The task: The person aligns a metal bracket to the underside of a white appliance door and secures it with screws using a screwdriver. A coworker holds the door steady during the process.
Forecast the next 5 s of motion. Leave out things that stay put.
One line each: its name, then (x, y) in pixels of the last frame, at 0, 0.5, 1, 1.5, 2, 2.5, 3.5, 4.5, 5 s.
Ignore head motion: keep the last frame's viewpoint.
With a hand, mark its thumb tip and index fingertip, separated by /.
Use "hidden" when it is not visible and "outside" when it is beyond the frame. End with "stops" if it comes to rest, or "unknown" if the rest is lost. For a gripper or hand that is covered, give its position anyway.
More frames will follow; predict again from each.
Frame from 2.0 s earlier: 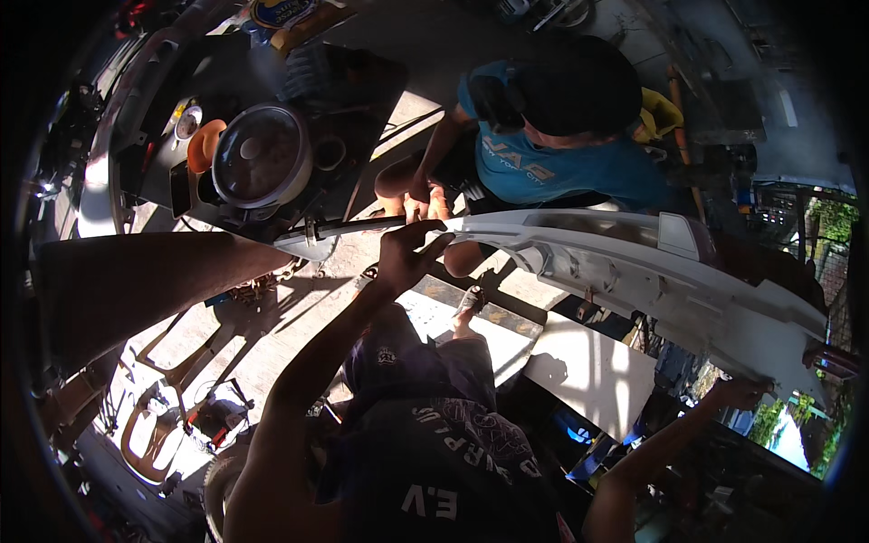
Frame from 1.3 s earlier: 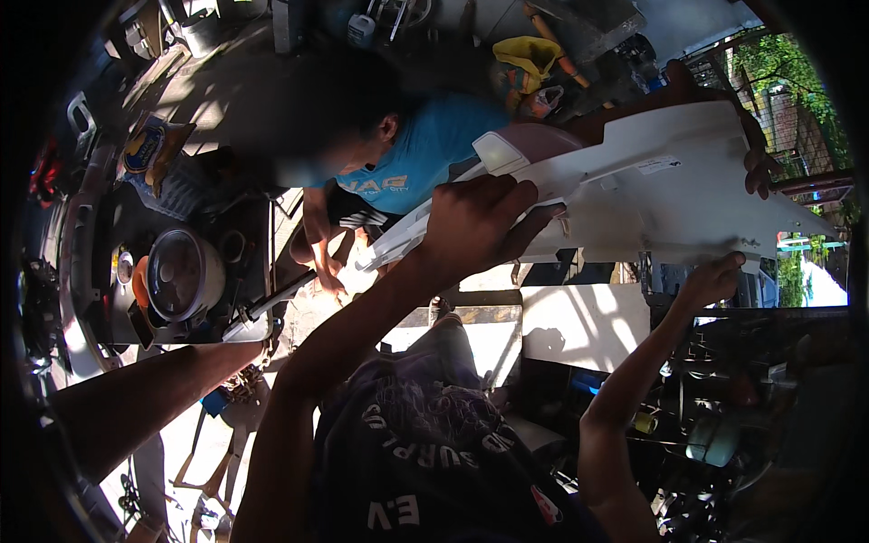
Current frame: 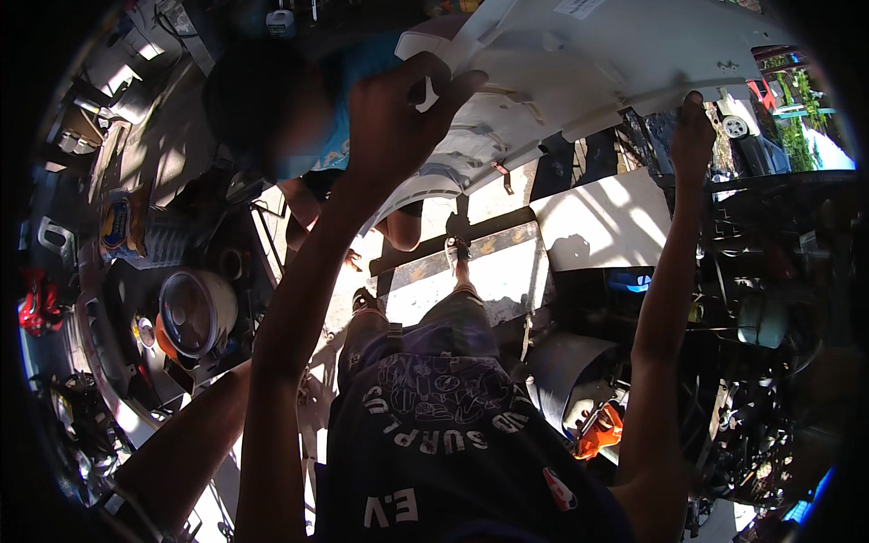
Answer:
white plastic panel: (557, 75) (539, 69) (515, 105) stops
black metal tube with brass bracket: (285, 298) (285, 298) (285, 298) (284, 305) (292, 302) (298, 299) (289, 314) (440, 268) (550, 231)
left hand: (480, 87)/(447, 93) (333, 271)/(338, 291) (315, 300)/(314, 317) (268, 322)/(273, 328) (279, 336)/(263, 322) (291, 336)/(279, 329) (287, 344)/(280, 340) (419, 305)/(416, 298) (487, 277)/(478, 259)
right hand: (691, 95)/(681, 109) (695, 95)/(677, 126) (701, 108)/(683, 134) (588, 230)/(595, 249) (537, 324)/(545, 331) (525, 320)/(534, 323) (498, 330)/(508, 333) (453, 270)/(443, 263) (533, 244)/(532, 240)

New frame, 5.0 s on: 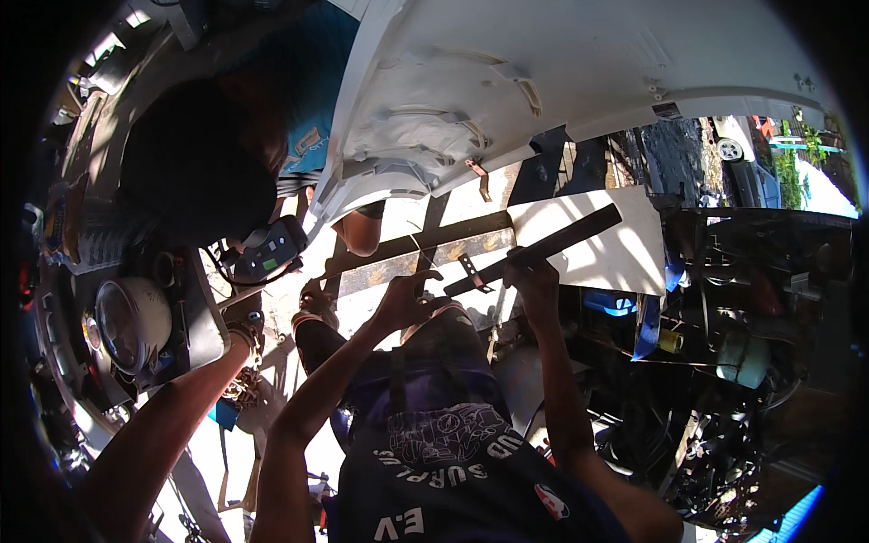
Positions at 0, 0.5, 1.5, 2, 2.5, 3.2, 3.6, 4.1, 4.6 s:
black metal tube with brass bracket: (530, 254) (509, 217) (512, 275) (505, 276) (488, 232) (480, 185) (487, 177) (487, 173) (489, 164)
left hand: (447, 305)/(438, 281) (442, 241)/(445, 229) (455, 257)/(455, 257) (469, 264)/(473, 264) (472, 222)/(469, 234) (473, 188)/(464, 198) (479, 179)/(478, 176) (448, 172)/(450, 168) (429, 178)/(432, 177)
right hand: (507, 272)/(507, 266) (492, 224)/(497, 210) (515, 278)/(516, 269) (518, 312)/(520, 307) (474, 254)/(477, 256) (471, 206)/(479, 192) (457, 201)/(468, 191) (458, 201)/(467, 197) (460, 195)/(470, 189)

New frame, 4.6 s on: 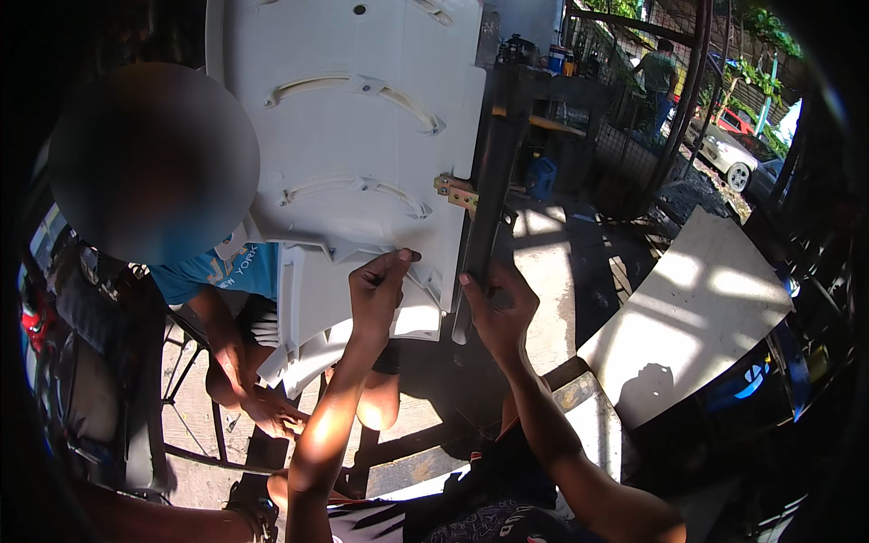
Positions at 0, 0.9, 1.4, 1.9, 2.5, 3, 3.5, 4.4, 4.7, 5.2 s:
black metal tube with brass bracket: (487, 214) (483, 208) (514, 204) outside outside (579, 33) outside outside outside outside
left hand: (407, 254)/(417, 260) (407, 259)/(420, 265) (402, 265)/(414, 271) (408, 134)/(430, 149) outside outside outside outside outside outside
right hand: (466, 278)/(479, 266) (465, 271)/(478, 257) (488, 265)/(496, 250) (572, 10)/(585, 11) outside (523, 57)/(535, 50) (507, 25)/(520, 17) (516, 37)/(520, 24) (519, 46)/(521, 38) (507, 38)/(515, 26)

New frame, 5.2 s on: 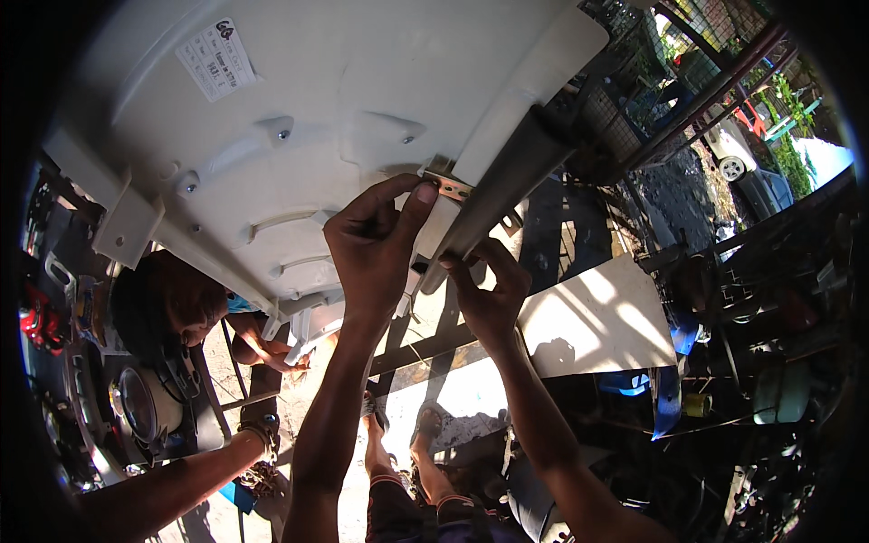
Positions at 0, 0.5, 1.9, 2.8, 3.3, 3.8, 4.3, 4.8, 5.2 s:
black metal tube with brass bracket: (492, 201) (483, 193) (480, 186) (451, 188) (395, 184) (325, 252) (338, 273) (338, 269) (340, 282)
left hand: (429, 190)/(420, 181) (416, 183)/(411, 181) (421, 169)/(421, 164) (416, 170)/(414, 160) (375, 172)/(384, 161) (310, 239)/(300, 217) (314, 267)/(296, 247) (308, 265)/(297, 240) (316, 273)/(295, 249)
right hand: (449, 258)/(458, 248) (437, 262)/(447, 251) (442, 250)/(448, 236) (429, 253)/(438, 240) (409, 258)/(430, 239) (393, 287)/(408, 265) (423, 271)/(419, 255) (412, 280)/(429, 244) (417, 285)/(428, 256)

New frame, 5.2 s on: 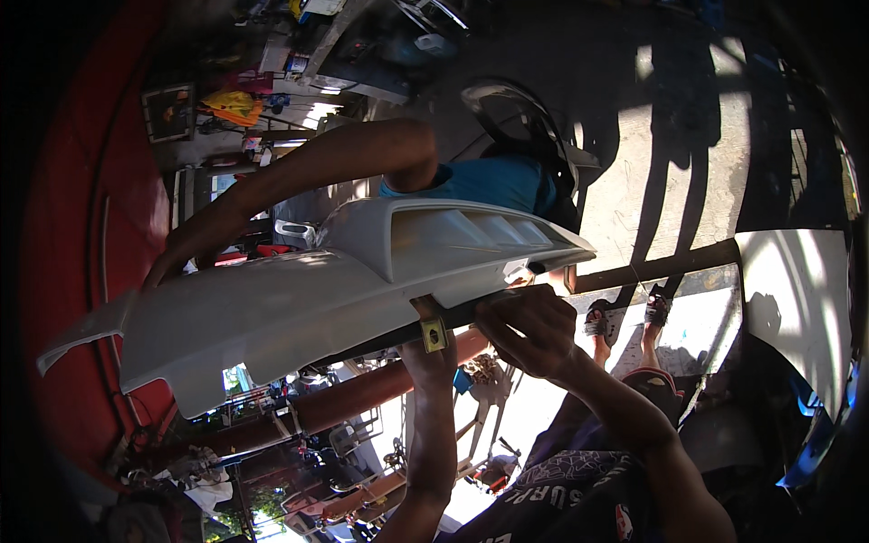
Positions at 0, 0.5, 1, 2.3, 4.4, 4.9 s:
black metal tube with brass bracket: (421, 326) (429, 328) (423, 337) (406, 328) (439, 333) (606, 391)
left hand: (418, 308)/(410, 282) (437, 302)/(410, 283) (445, 302)/(418, 284) (425, 294)/(391, 277) (312, 358)/(344, 335) (393, 334)/(415, 323)
right hand: (487, 322)/(485, 308) (476, 335)/(474, 327) (481, 332)/(476, 316) (541, 297)/(551, 275) (448, 355)/(458, 338) (582, 418)/(611, 370)

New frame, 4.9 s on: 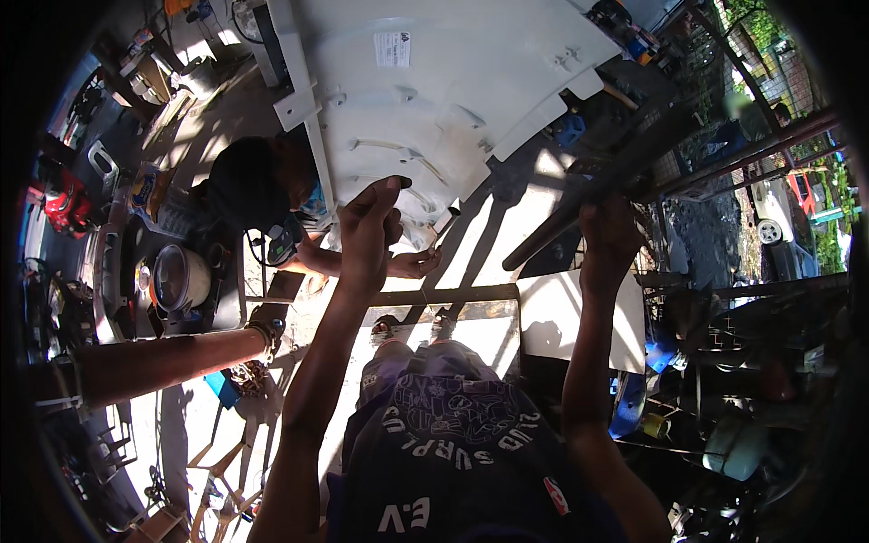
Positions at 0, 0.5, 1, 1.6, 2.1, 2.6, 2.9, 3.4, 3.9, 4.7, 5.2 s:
black metal tube with brass bracket: (597, 187) (576, 182) (586, 214) (586, 218) (585, 223) (570, 215) (559, 274) (541, 285) (535, 283) (574, 299) (574, 301)
left hand: (396, 181)/(411, 183) (517, 171)/(521, 168) (372, 224)/(382, 221) (359, 284)/(368, 279) (367, 285)/(378, 289) (404, 264)/(401, 262) (385, 304)/(382, 305) (411, 350)/(409, 356) (419, 347)/(412, 349) (408, 215)/(402, 202) (418, 211)/(411, 198)
right hand: (587, 204)/(589, 190) (582, 210)/(555, 177) (582, 220)/(567, 192) (594, 218)/(578, 194) (595, 222)/(579, 196) (572, 223)/(560, 212) (561, 274)/(552, 270) (545, 281)/(538, 285) (542, 279)/(535, 283) (577, 283)/(572, 281) (581, 290)/(572, 288)

